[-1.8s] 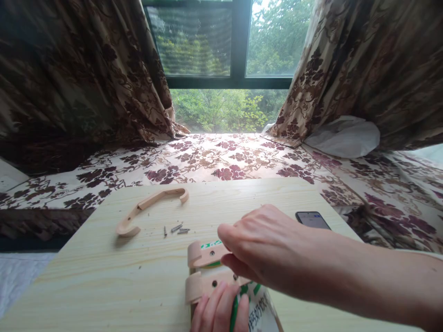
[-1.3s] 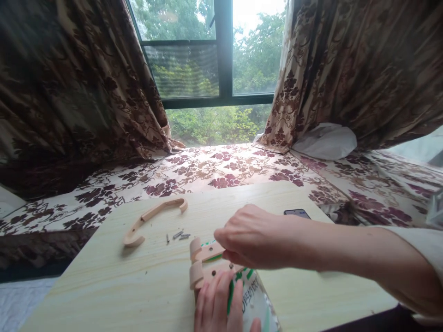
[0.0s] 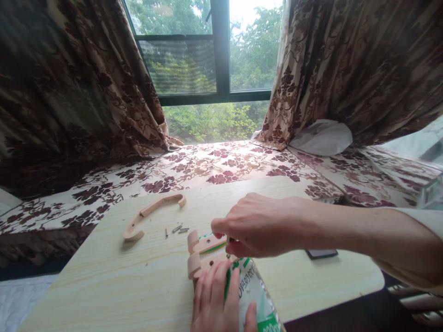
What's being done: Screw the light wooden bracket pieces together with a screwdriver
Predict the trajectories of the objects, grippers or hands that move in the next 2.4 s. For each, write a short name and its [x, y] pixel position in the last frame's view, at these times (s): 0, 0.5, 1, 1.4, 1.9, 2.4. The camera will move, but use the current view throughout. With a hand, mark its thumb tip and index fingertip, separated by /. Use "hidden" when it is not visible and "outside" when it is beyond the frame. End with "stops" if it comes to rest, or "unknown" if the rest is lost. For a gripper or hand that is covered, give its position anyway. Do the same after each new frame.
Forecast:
right hand: [232, 242]/[231, 241] [223, 241]/[231, 239] [237, 240]/[245, 241] [237, 242]/[240, 252] [241, 241]/[243, 251] [239, 238]/[237, 241]

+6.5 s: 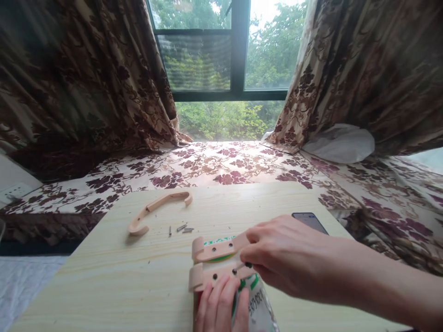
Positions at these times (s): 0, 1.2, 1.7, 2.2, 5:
black-handled screwdriver: [248, 264] hidden [235, 269] [238, 266] hidden
right hand: [259, 266]/[270, 280] [230, 264]/[234, 272] [237, 259]/[241, 272] [248, 263]/[246, 272] [246, 263]/[250, 276]

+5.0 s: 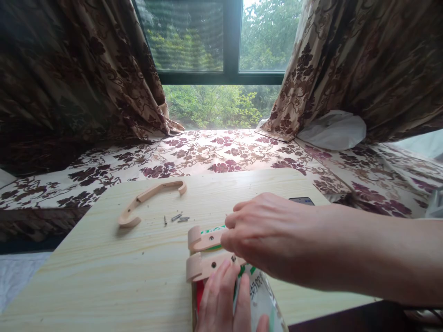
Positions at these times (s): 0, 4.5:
right hand: [245, 250]/[250, 263] [249, 258]/[255, 275]

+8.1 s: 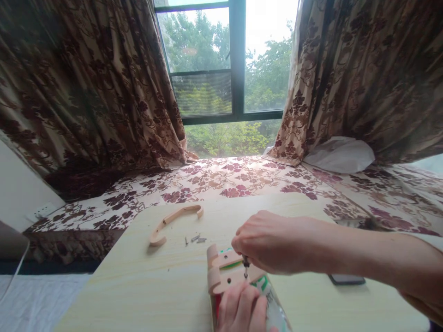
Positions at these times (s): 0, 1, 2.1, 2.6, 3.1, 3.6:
black-handled screwdriver: [246, 261] [246, 255] [249, 260] [248, 262] [252, 260] [281, 256]
left hand: [263, 331]/[264, 303] [269, 322]/[265, 301] [268, 324]/[265, 301] [268, 324]/[266, 301] [267, 321]/[265, 300] [270, 325]/[266, 304]
right hand: [256, 255]/[254, 260] [248, 256]/[254, 256] [252, 255]/[258, 255] [248, 255]/[258, 258] [257, 257]/[267, 259] [278, 271]/[266, 255]

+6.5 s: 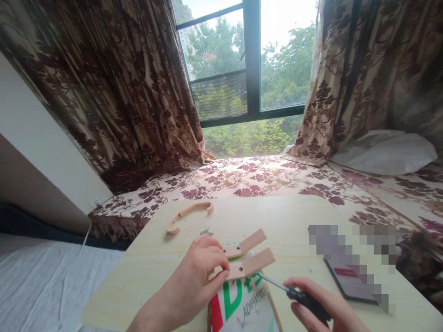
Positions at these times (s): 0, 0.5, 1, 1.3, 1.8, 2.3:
black-handled screwdriver: hidden hidden [277, 292] [257, 278] [255, 283] hidden
left hand: [228, 269]/[228, 283] [229, 268]/[229, 281] [227, 265]/[228, 278] [227, 264]/[228, 277] [220, 267]/[228, 263] [217, 279]/[213, 262]

